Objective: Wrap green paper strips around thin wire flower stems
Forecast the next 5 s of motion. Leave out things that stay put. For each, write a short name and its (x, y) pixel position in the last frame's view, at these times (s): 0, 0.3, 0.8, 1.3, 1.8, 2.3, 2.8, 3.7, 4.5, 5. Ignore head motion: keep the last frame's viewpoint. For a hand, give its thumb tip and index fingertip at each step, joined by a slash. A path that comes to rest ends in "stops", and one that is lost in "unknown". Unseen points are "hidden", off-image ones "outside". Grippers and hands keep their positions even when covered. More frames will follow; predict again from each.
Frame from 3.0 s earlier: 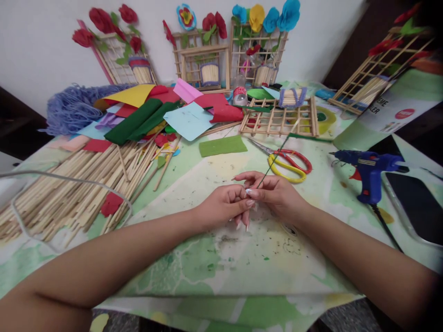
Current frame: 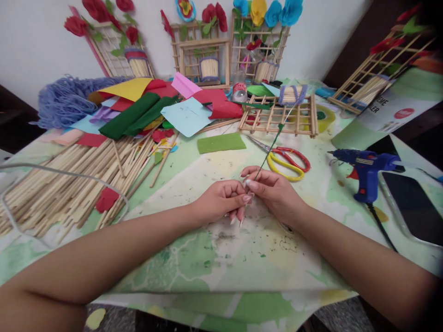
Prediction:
thin wire stem wrapped in green paper strip: (266, 160) (269, 164) (272, 166) (271, 174) (272, 177) (274, 184) (261, 204) (253, 205) (260, 199) (257, 200)
left hand: (258, 198)/(245, 203) (260, 200)/(247, 205) (261, 200)/(246, 206) (260, 202)/(247, 208) (261, 204)/(245, 210) (265, 221)/(244, 223) (267, 215)/(266, 223) (266, 213)/(251, 218) stops
right hand: (249, 183)/(249, 185) (254, 176)/(260, 185) (271, 163)/(273, 167) (283, 154)/(281, 156) (293, 148)/(285, 151) (285, 153)/(286, 161) (269, 170)/(271, 183) (261, 179)/(256, 187) (276, 156)/(260, 159) (271, 160)/(262, 166)

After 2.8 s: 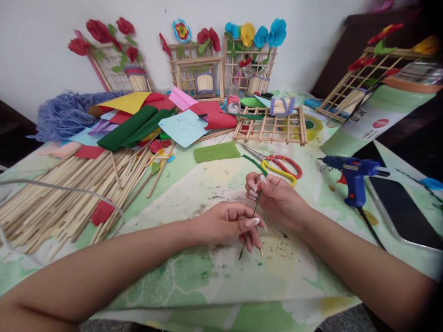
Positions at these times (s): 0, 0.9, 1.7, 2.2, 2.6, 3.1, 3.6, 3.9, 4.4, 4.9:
thin wire stem wrapped in green paper strip: (254, 211) (246, 213) (253, 206) (250, 207) (249, 206) (247, 208) (252, 208) (248, 206) (250, 205) (246, 206)
left hand: (259, 222)/(259, 230) (258, 220)/(245, 226) (259, 225)/(245, 230) (258, 222)/(245, 228) (257, 221)/(244, 227) (258, 221)/(245, 227) (257, 227)/(246, 232) (256, 221)/(245, 226) stops
right hand: (260, 179)/(263, 191) (252, 187)/(248, 194) (266, 164)/(252, 167) (262, 169)/(254, 174) (252, 183)/(258, 190) (251, 184)/(251, 190) (266, 159)/(265, 164) (257, 181)/(245, 181) (250, 183)/(259, 193) (249, 190)/(251, 196)

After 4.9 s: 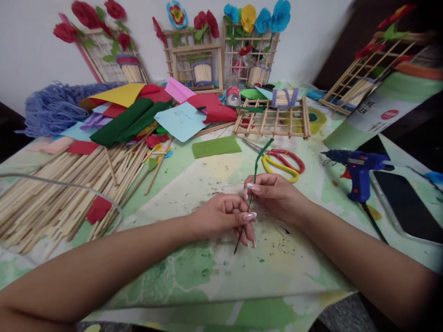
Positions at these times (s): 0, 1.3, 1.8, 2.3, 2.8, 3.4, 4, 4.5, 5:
thin wire stem wrapped in green paper strip: (249, 203) (256, 202) (248, 200) (254, 201) (253, 201) (255, 202) (255, 201) (254, 201) (249, 225)
left hand: (261, 216)/(246, 222) (262, 222)/(248, 227) (256, 217)/(248, 222) (261, 221)/(246, 226) (261, 220)/(246, 225) (261, 222)/(247, 227) (260, 224)/(247, 227) (262, 220)/(247, 225) (257, 212)/(259, 218)
right hand: (252, 186)/(254, 193) (276, 154)/(277, 167) (258, 182)/(244, 179) (258, 177)/(265, 186) (257, 180)/(263, 187) (271, 159)/(272, 164) (266, 168)/(263, 174) (264, 165)/(270, 180) (253, 179)/(254, 183)

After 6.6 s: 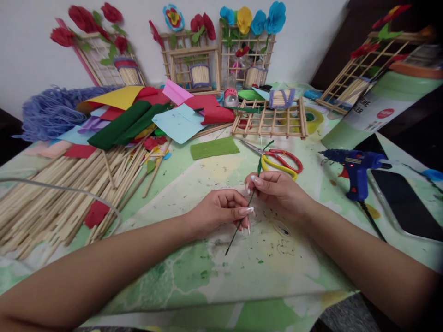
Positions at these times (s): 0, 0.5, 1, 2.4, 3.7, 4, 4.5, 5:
thin wire stem wrapped in green paper strip: (249, 202) (250, 199) (248, 196) (250, 202) (258, 171) (263, 169) stops
right hand: (252, 182)/(254, 189) (258, 172)/(254, 177) (255, 184)/(254, 187) (248, 189)/(256, 197) (247, 189)/(247, 193) (251, 186)/(255, 194) (255, 176)/(260, 183) (262, 169)/(264, 173)

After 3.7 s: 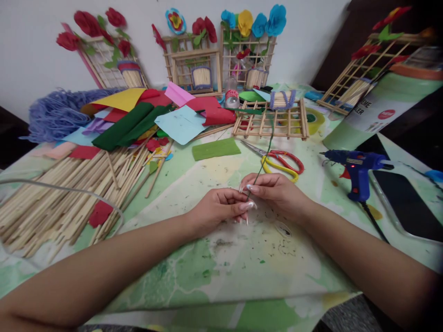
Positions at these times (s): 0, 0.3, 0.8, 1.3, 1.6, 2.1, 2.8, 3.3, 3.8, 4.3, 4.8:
thin wire stem wrapped in green paper strip: (259, 172) (264, 170) (264, 171) (266, 171) (268, 173) (261, 170) (263, 174) (267, 170) stops
left hand: (253, 208)/(249, 207) (260, 210)/(243, 216) (258, 210)/(243, 216) (257, 209)/(243, 215) (259, 212)/(243, 217) (255, 207)/(241, 214) (260, 211)/(242, 216) (254, 209)/(242, 213) (254, 208)/(241, 213) stops
right hand: (249, 189)/(248, 193) (252, 187)/(257, 195) (257, 177)/(261, 183) (263, 170)/(265, 174) (263, 170)/(272, 180) (250, 189)/(247, 189) (252, 184)/(259, 191) (243, 200)/(248, 201) (247, 192)/(252, 196) (253, 181)/(261, 189) (259, 175)/(266, 185)

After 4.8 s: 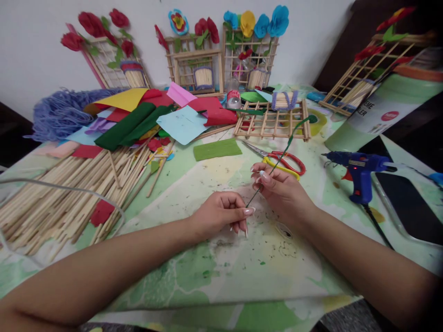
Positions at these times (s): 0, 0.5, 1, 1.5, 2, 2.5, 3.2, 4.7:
thin wire stem wrapped in green paper strip: (270, 173) (270, 173) (259, 197) (251, 200) (252, 199) (253, 199) (253, 195) (246, 195)
left hand: (260, 212)/(243, 217) (258, 212)/(244, 218) (260, 253)/(268, 225) (257, 214)/(258, 221) (258, 215)/(258, 223) (260, 217)/(258, 224) (257, 216)/(255, 224) (249, 209)/(246, 219)
right hand: (260, 176)/(267, 186) (268, 165)/(270, 172) (258, 182)/(262, 190) (251, 187)/(251, 192) (256, 180)/(247, 179) (253, 185)/(260, 191) (262, 168)/(262, 174) (269, 160)/(272, 175)

